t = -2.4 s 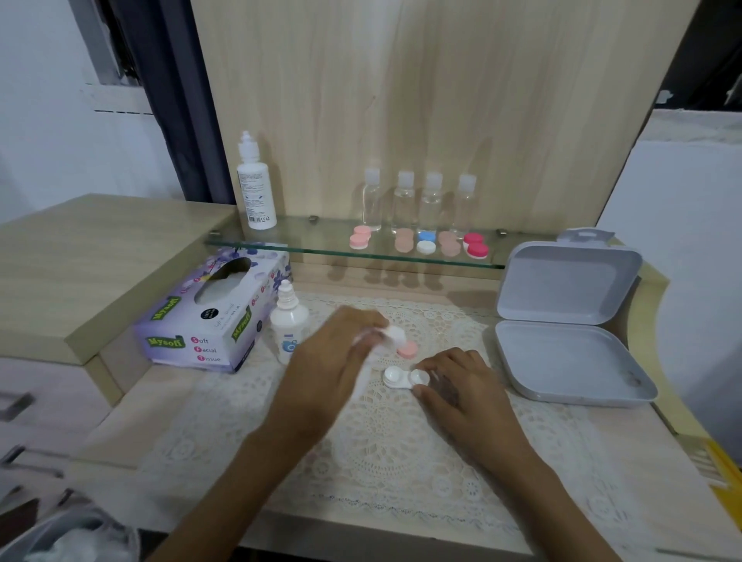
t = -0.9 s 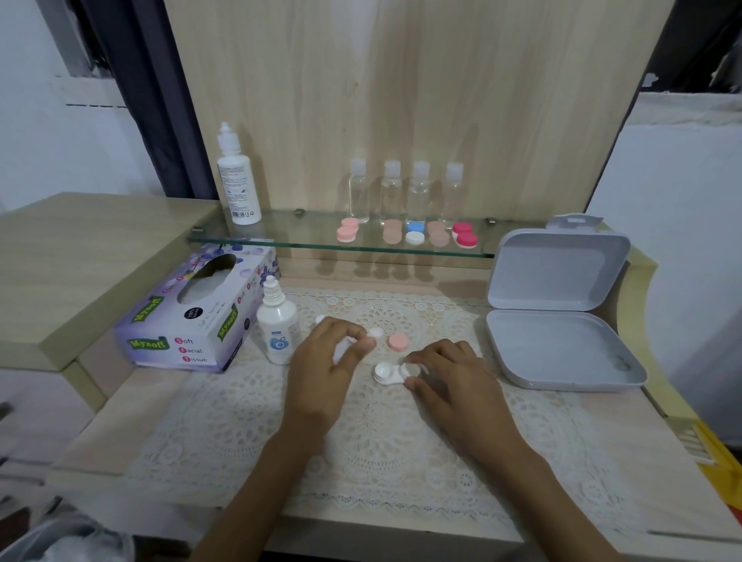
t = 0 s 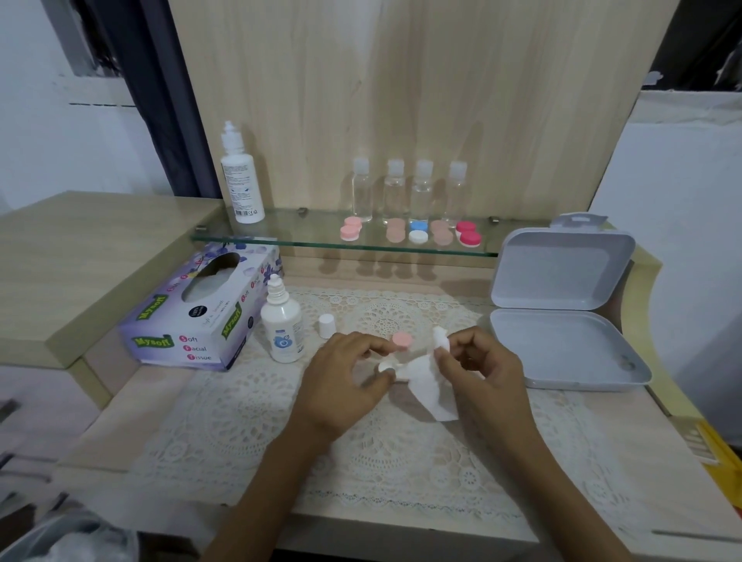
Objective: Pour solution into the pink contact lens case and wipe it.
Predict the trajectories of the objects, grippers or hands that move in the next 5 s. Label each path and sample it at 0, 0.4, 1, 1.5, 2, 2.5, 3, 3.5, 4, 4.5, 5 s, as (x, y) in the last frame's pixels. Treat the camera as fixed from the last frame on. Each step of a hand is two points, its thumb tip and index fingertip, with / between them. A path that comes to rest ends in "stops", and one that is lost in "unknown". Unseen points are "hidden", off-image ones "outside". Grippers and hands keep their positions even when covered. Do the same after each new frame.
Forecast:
white tissue: (431, 380) (409, 384) (412, 386) (396, 369) (419, 373) (442, 376) (433, 361) (425, 366) (453, 352) (443, 341) (321, 365)
left hand: (393, 370)/(398, 350) (397, 374)/(385, 349) (397, 377)/(382, 353) (399, 379)/(390, 349) (397, 377)/(393, 353) (398, 378)/(396, 350) (399, 364)/(403, 339) (396, 368)/(398, 346) (401, 380)/(403, 358) (397, 376)/(398, 346) (266, 403)/(279, 384)
right hand: (435, 354)/(437, 354) (404, 348)/(400, 349) (402, 357)/(411, 365) (396, 376)/(409, 385) (403, 376)/(404, 368) (418, 351)/(421, 359) (416, 342)/(394, 361) (421, 360)/(408, 363) (420, 357)/(427, 357) (431, 344)/(427, 335) (309, 369)/(305, 360)

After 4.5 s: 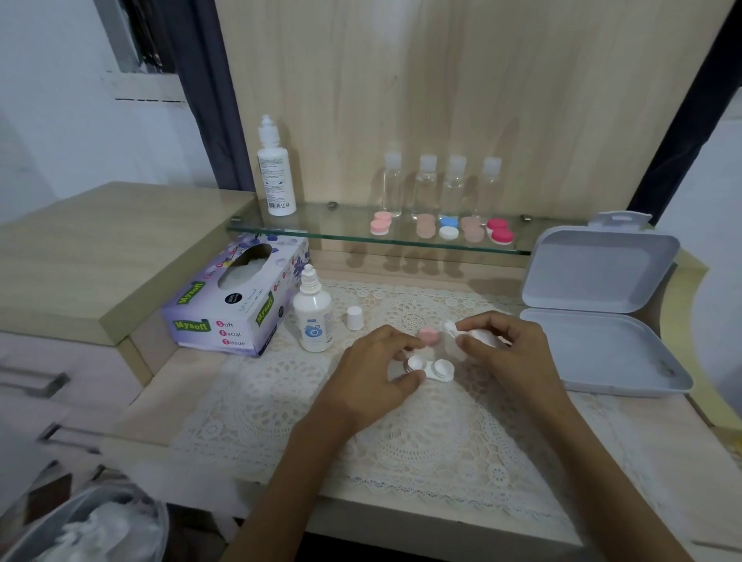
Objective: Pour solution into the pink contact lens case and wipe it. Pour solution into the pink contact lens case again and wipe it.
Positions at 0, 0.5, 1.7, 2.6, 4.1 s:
white tissue: (473, 337) (353, 354) outside hidden hidden
white contact lens case base: (430, 369) hidden hidden (360, 385) (432, 368)
small white solution bottle with blue logo: (313, 314) (313, 314) (313, 314) (313, 314) (352, 344)
left hand: (425, 370)/(426, 341) (298, 389)/(310, 372) outside (89, 423)/(110, 407) (363, 367)/(359, 323)
right hand: (460, 340)/(457, 330) (342, 357)/(338, 348) outside/(43, 553) (138, 403)/(110, 395) (430, 370)/(428, 353)

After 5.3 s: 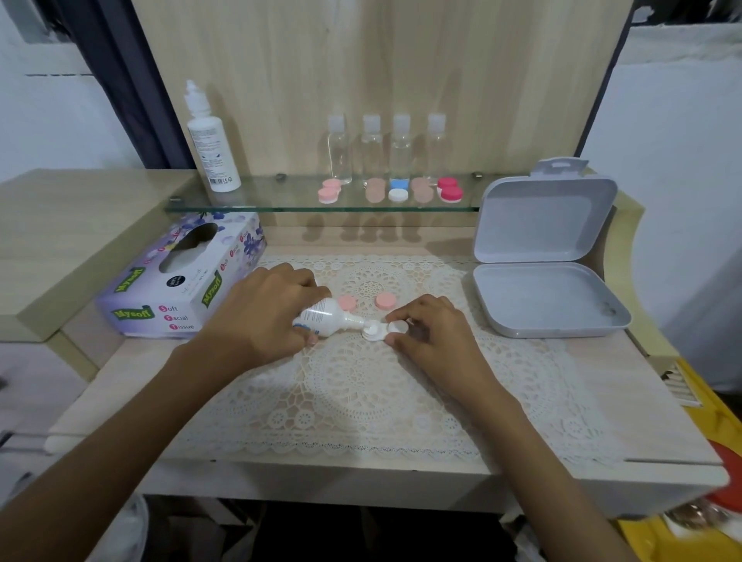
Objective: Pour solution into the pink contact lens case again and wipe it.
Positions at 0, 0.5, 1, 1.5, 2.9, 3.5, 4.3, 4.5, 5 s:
small white solution bottle with blue logo: (325, 317) (325, 318) (325, 317) (339, 309) (354, 310) (311, 303) (249, 301) (248, 300) (252, 306)
left hand: (320, 332)/(334, 291) (320, 334)/(336, 289) (319, 335)/(332, 290) (331, 328)/(346, 279) (335, 328)/(352, 290) (323, 325)/(309, 284) (278, 319)/(236, 275) (269, 315)/(220, 276) (343, 310)/(357, 287)

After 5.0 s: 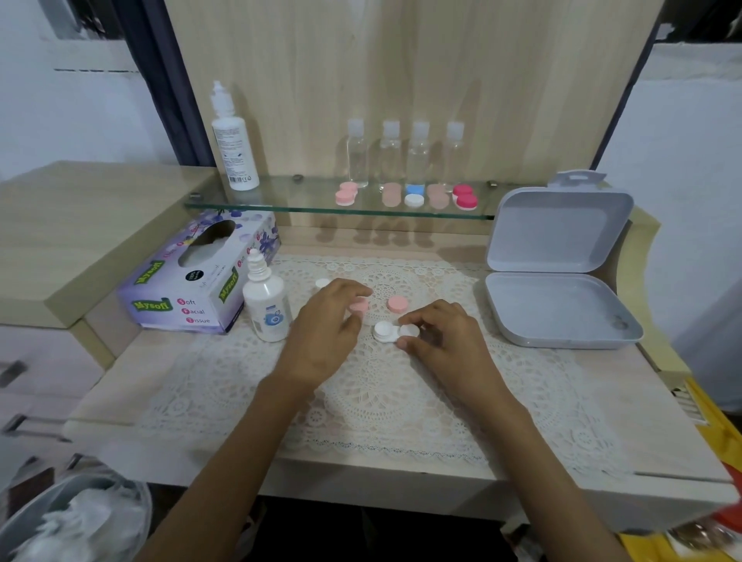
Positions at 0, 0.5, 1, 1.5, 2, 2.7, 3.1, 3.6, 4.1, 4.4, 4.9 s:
pink lens case cap: (359, 306) (370, 305) (383, 326) stops
pink lens case cap: (398, 302) (398, 302) (398, 302) (398, 302) (398, 302) (398, 302) (398, 302) (398, 302) (400, 305) (414, 311) (409, 327)
left hand: (356, 311)/(371, 289) (377, 307)/(379, 292) (393, 331)/(397, 318) (385, 335)/(399, 317) (383, 336)/(395, 315) (391, 336)/(392, 319) stops
right hand: (397, 337)/(397, 318) (396, 337)/(398, 317) (396, 337)/(398, 318) (397, 337)/(397, 318) (396, 337)/(397, 317) (396, 336)/(397, 317) (395, 336)/(398, 317) (399, 327)/(399, 312) (410, 309)/(391, 295) (410, 307)/(404, 303) (409, 331)/(396, 316)

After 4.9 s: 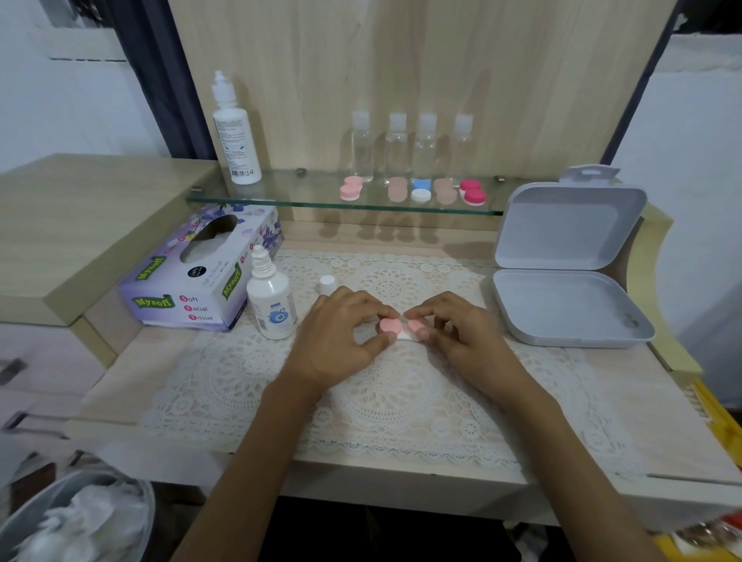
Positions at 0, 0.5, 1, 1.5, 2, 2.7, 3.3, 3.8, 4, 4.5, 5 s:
white contact lens case base: (403, 333) (403, 333) (402, 333) (402, 334) (401, 334) (401, 335) (404, 324) (403, 321) (400, 295) (375, 177) (371, 188)
pink lens case cap: (391, 326) (391, 326) (391, 325) (391, 326) (390, 326) (389, 327) (396, 314) (396, 311) (395, 285) (376, 168) (371, 180)
pink lens case cap: (416, 326) (414, 326) (414, 326) (415, 327) (415, 329) (413, 330) (413, 326) (411, 325) (407, 300) (379, 179) (371, 188)
left hand: (397, 330)/(399, 313) (398, 330)/(400, 313) (399, 330)/(400, 314) (397, 331)/(400, 315) (396, 332)/(399, 314) (393, 334)/(398, 314) (389, 327)/(377, 294) (377, 329)/(366, 291) (378, 327)/(365, 292) (377, 333)/(365, 288) (373, 332)/(364, 287)
right hand: (415, 329)/(403, 314) (400, 335)/(409, 317) (404, 332)/(409, 320) (409, 334)/(407, 317) (402, 337)/(408, 320) (399, 335)/(418, 326) (407, 333)/(406, 323) (408, 330)/(404, 318) (401, 301)/(404, 289) (372, 177)/(388, 174) (371, 190)/(385, 184)

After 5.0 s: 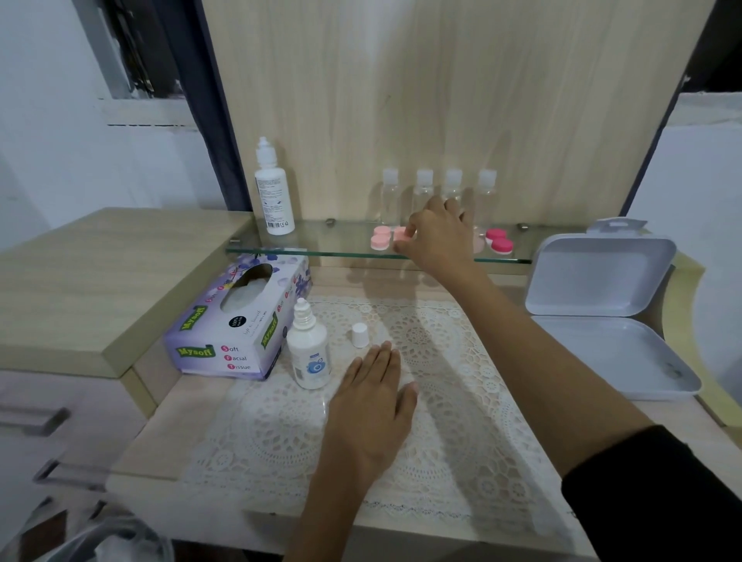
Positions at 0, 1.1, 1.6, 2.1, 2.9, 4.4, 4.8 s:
clear lens case with dusty pink lid: hidden (427, 231) (433, 340) (434, 372) stops
dusty pink lens case cap: hidden (423, 224) (421, 335) (422, 370) (423, 371) (421, 371) (392, 351)
left hand: (412, 383)/(397, 335) (414, 382)/(397, 336) (412, 376)/(397, 336) (417, 379)/(408, 342) (438, 375)/(428, 357) (437, 377)/(429, 358) (398, 358)/(394, 332)
right hand: (400, 239)/(413, 233) (430, 232)/(442, 224) (444, 342)/(434, 326) (454, 376)/(432, 361) stops

